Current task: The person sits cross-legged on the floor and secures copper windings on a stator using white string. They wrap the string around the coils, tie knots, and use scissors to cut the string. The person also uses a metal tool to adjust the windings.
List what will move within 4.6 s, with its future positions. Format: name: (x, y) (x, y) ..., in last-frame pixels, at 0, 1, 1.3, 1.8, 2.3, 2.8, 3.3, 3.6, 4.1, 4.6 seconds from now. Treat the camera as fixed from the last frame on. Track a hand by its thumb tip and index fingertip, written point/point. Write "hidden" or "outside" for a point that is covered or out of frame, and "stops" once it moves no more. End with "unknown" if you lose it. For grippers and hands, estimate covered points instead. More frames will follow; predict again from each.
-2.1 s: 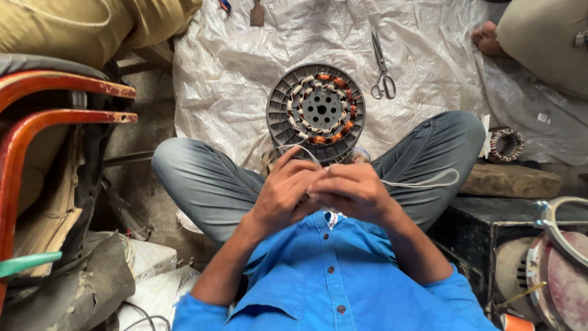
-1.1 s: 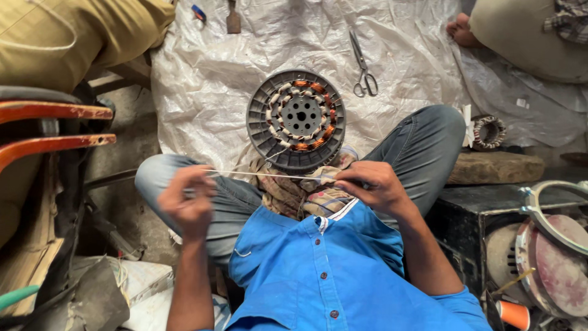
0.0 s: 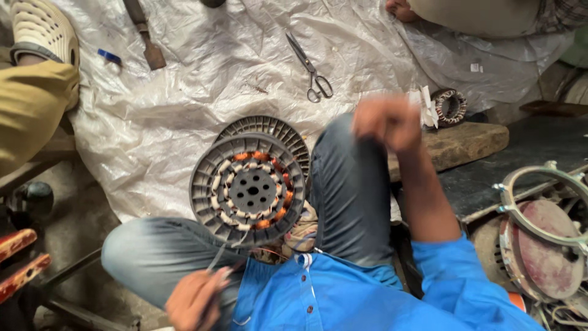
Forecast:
metal scissors: (311, 72) (311, 72) (311, 72) (341, 86) (454, 100) (341, 248) (340, 257) (335, 258) (323, 242) (321, 243)
stator with copper and white-wrapped coils: (253, 190) (253, 190) (253, 190) (253, 190) (253, 190) (263, 227) (257, 218) (261, 220) (256, 207) (256, 208)
dark gray plastic spool: (250, 186) (250, 186) (250, 186) (250, 186) (250, 186) (266, 208) (257, 203) (259, 209) (256, 197) (256, 197)
white string: (218, 257) (197, 243) (200, 238) (217, 244) hidden hidden hidden hidden hidden hidden
left hand: (220, 283)/(223, 270) (190, 247)/(188, 243) (191, 239)/(189, 236) (191, 260)/(164, 262) (249, 293)/(230, 249) (286, 308)/(268, 282) (282, 301)/(249, 286) (286, 304)/(265, 292) (281, 298)/(271, 291) (280, 297)/(271, 289)
right hand: (358, 121)/(361, 131) (293, 125)/(290, 118) (297, 108)/(298, 95) (333, 99)/(343, 81) (442, 118)/(444, 113) outside/(351, 313) outside/(336, 329) outside (328, 329)/(323, 313) (326, 327)/(321, 313)

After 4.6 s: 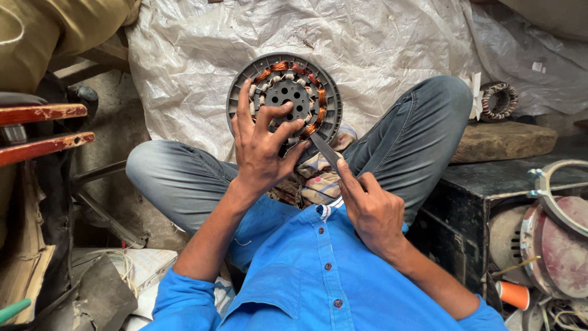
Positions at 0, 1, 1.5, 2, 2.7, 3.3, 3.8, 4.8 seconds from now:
metal scissors: (337, 164) (345, 207) (355, 203) (395, 224) (330, 199) (317, 215) (341, 227) (315, 219)
stator with copper and white-wrapped coils: (287, 101) (287, 100) (285, 100) (274, 98) (287, 105) (287, 104) (282, 105) (284, 115)
dark gray plastic spool: (284, 107) (285, 106) (285, 106) (276, 105) (285, 111) (286, 110) (284, 111) (282, 120)
left hand: (306, 145)/(302, 125) (309, 145)/(305, 129) (309, 144)/(307, 133) (291, 147)/(289, 135) (315, 145)/(294, 139) (309, 149)/(295, 143) (306, 148)/(293, 141) (297, 160)/(300, 132)
right hand: (342, 187)/(341, 162) (348, 189)/(346, 160) (339, 185)/(341, 158) (359, 183)/(360, 157) (358, 183)/(355, 159) (348, 181)/(346, 154) (344, 179)/(343, 156) (359, 186)/(357, 162)

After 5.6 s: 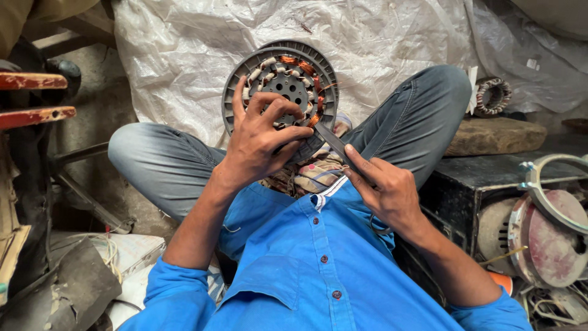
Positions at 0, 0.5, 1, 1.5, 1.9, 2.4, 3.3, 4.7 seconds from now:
metal scissors: (344, 151) (341, 149) (341, 150) (447, 133) (442, 51) (365, 57) (364, 71) (364, 71)
white string: hidden hidden hidden hidden hidden (262, 158) (271, 170) (272, 164)
left hand: (300, 143)/(308, 131) (298, 142)/(309, 122) (297, 146)/(306, 118) (298, 147)/(303, 104) (220, 128)/(197, 107) (267, 172)/(274, 174) (272, 197)/(299, 197) (185, 176)/(157, 159)
right hand: (347, 173)/(346, 144) (344, 168)/(342, 140) (343, 166)/(343, 141) (431, 136)/(451, 109) (437, 67)/(445, 47) (372, 75)/(375, 66) (316, 210)/(286, 177) (336, 199)/(336, 190)

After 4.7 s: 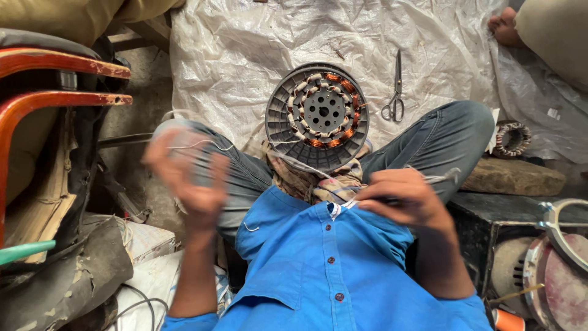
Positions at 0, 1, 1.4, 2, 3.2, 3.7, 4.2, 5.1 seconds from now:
white string: (303, 165) (323, 192) (298, 180) (300, 165) (244, 140) (213, 138) (206, 136) (205, 136)
left hand: (228, 162)/(207, 142) (329, 205)/(330, 181) (264, 189)/(272, 184) (282, 162)/(280, 147) (333, 181)/(329, 177) (310, 158)/(307, 132) (310, 149)/(310, 130) (317, 148)/(314, 130)
right hand: (360, 207)/(360, 198) (338, 198)/(338, 188) (368, 170)/(366, 160) (369, 180)/(357, 173) (354, 173)/(356, 166) (358, 151)/(361, 146) (345, 135)/(347, 131) (347, 127)/(349, 124)

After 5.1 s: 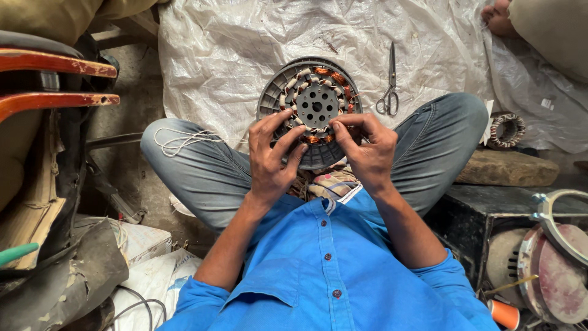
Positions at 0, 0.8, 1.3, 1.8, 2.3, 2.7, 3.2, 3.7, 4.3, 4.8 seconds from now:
white string: (191, 140) (192, 139) (193, 138) (190, 139) (190, 140) (190, 140) (198, 141) (295, 190) (276, 169) (317, 149)
left hand: (307, 146)/(303, 128) (313, 137)/(309, 131) (308, 149)/(313, 127) (309, 150)/(313, 126) (309, 149)/(309, 125) (310, 148)/(310, 127) (306, 165)/(302, 160) (316, 202)/(319, 191) (290, 212)/(302, 205) (281, 167)/(293, 168)
right hand: (337, 124)/(338, 121) (333, 135)/(335, 130) (337, 124)/(339, 122) (329, 125)/(332, 121) (326, 124)/(326, 118) (320, 124)/(322, 118) (326, 138)/(329, 116) (287, 258)/(266, 245) (327, 209)/(318, 203) (527, 127)/(577, 119)

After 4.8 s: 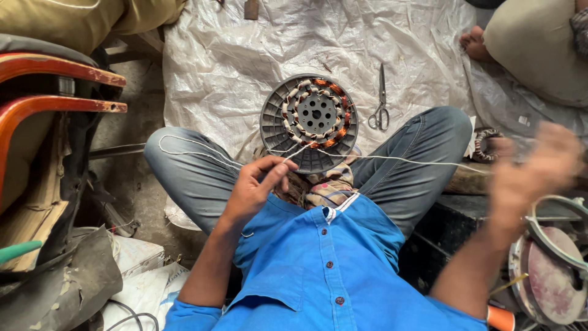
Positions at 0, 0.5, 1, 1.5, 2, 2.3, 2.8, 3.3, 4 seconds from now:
stator with copper and white-wrapped coils: (316, 113) (316, 113) (316, 113) (316, 113) (316, 113) (316, 113) (316, 113) (316, 113) (305, 120)
white string: (317, 153) (307, 172) (303, 183) (302, 197) (307, 193) (307, 193) (307, 203) (312, 211) (318, 210)
left hand: (284, 169)/(294, 170) (294, 169)/(302, 168) (302, 221)/(305, 216) (297, 183)/(307, 165) (313, 222)/(320, 217) (293, 168)/(287, 148) (307, 221)/(308, 210) (279, 180)/(297, 172) (303, 150)/(299, 144)
right hand: (508, 132)/(550, 125) (305, 207)/(311, 203) (326, 167)/(319, 162) (318, 260)/(302, 257) (312, 170)/(305, 163) (313, 220)/(302, 213) (315, 184)/(313, 189) (305, 166)/(297, 162) (343, 165)/(342, 162)

